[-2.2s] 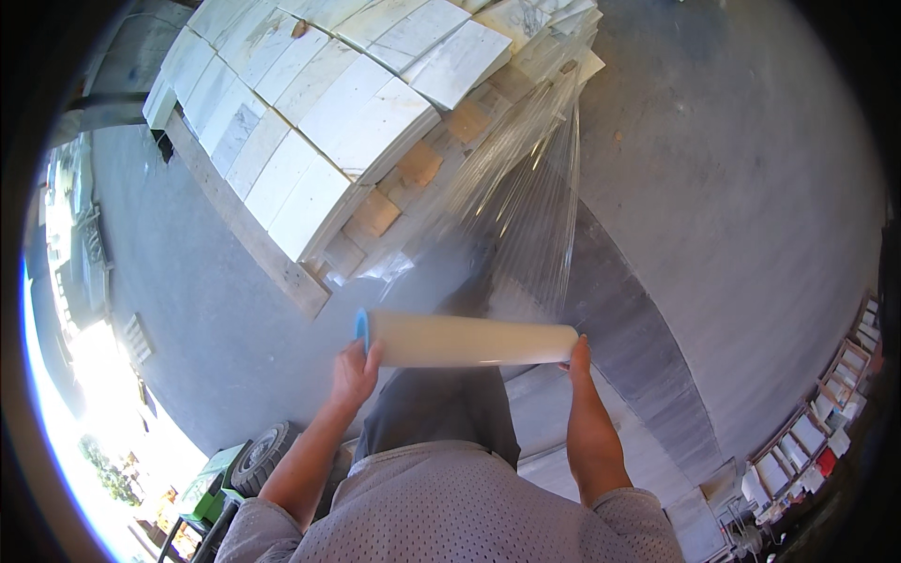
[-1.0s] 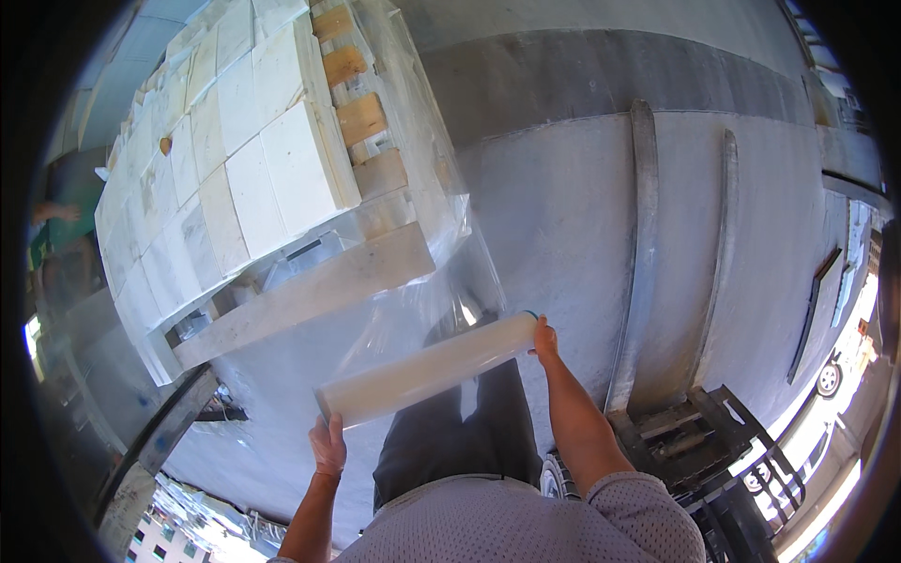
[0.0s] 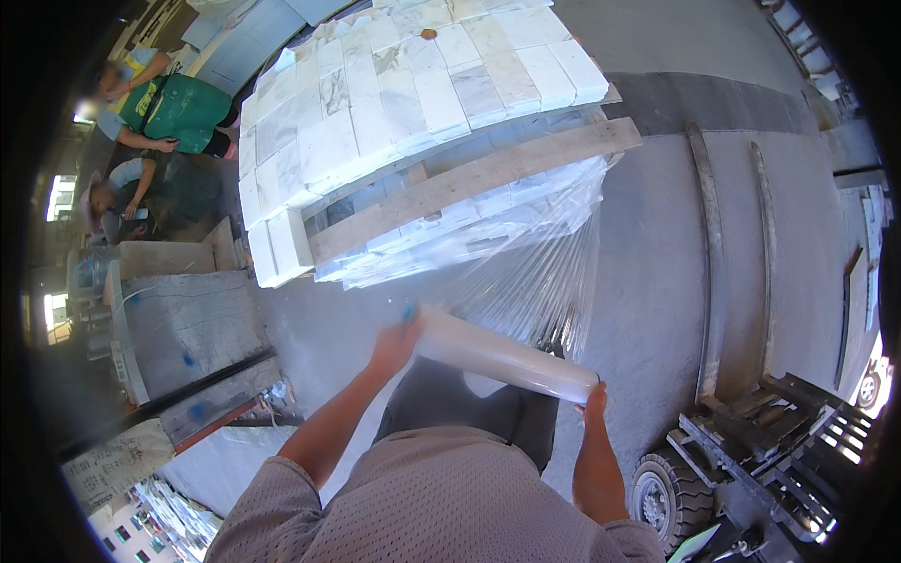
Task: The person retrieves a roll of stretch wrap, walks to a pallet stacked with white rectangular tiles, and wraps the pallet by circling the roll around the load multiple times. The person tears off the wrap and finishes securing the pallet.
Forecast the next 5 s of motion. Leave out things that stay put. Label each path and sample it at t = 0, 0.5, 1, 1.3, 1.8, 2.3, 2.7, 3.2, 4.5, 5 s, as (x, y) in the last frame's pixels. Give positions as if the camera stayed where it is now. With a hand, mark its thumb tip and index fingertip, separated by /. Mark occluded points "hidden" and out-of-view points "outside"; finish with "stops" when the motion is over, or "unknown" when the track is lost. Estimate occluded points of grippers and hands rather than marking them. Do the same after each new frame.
stretch wrap roll with blue ends: (503, 356) (417, 384) (361, 392) (326, 353) (282, 297) (267, 251) (252, 225) (238, 194) (256, 83) (297, 42)
left hand: (418, 325)/(412, 334) (330, 341)/(331, 342) (292, 346)/(291, 347) (272, 301)/(273, 300) (239, 249)/(238, 248) (238, 203)/(239, 197) (238, 170)/(242, 165) (235, 138)/(237, 135) (258, 41)/(268, 39) (307, 10)/(316, 8)
right hand: (602, 379)/(588, 383) (519, 424)/(509, 424) (448, 437)/(441, 435) (401, 411)/(391, 410) (338, 360)/(332, 359) (301, 325)/(293, 318) (264, 308)/(263, 297) (237, 274)/(240, 266) (240, 145)/(246, 135) (262, 87)/(272, 81)

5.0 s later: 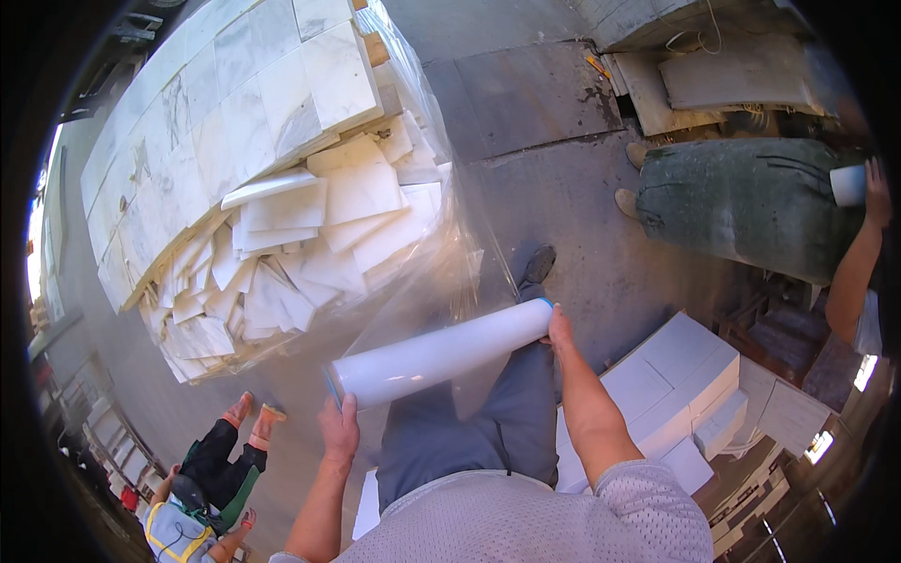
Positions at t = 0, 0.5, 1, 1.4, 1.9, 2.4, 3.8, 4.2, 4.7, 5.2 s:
stretch wrap roll with blue ends: (442, 353) (397, 397) (342, 422) (301, 429) (266, 429) (212, 388) (130, 321) (109, 286) (97, 261) (89, 207)
left hand: (351, 395)/(350, 397) (297, 406)/(300, 407) (247, 413)/(251, 405) (222, 412)/(226, 408) (201, 421)/(202, 416) (158, 390)/(159, 382) (91, 317)/(90, 301) (68, 292)/(68, 275) (53, 268)/(55, 251) (49, 201)/(61, 182)
right hand: (558, 302)/(546, 314) (516, 383)/(504, 382) (452, 431)/(443, 427) (402, 452)/(396, 447) (352, 446)/(346, 441) (290, 410)/(282, 403) (165, 370)/(166, 359) (132, 329)/(135, 321) (119, 297)/(122, 286) (104, 250)/(110, 238)

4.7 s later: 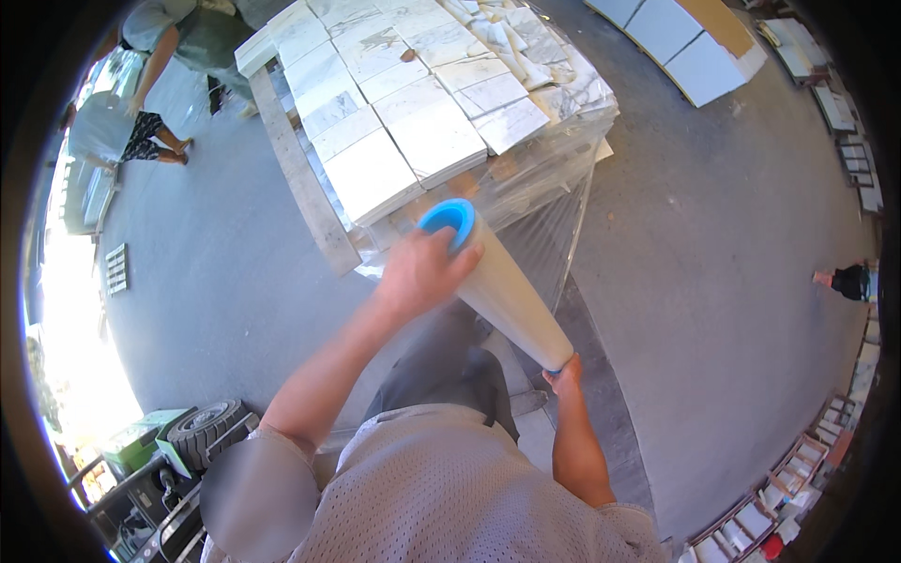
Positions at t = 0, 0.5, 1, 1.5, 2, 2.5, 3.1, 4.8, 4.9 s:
stretch wrap roll with blue ends: (504, 290) (410, 284) (312, 281) (287, 255) (261, 224) (217, 148) (231, 81) outside outside
left hand: (472, 247)/(442, 258) (330, 219)/(323, 223) (238, 226)/(239, 224) (229, 198)/(231, 197) (218, 146)/(225, 147) (193, 84)/(201, 86) (224, 25)/(232, 22) outside outside
right hand: (574, 351)/(559, 349) (502, 366)/(488, 362) (392, 364)/(388, 359) (339, 354)/(339, 348) (277, 326)/(281, 323) (215, 231)/(220, 238) (210, 159)/(216, 157) outside outside

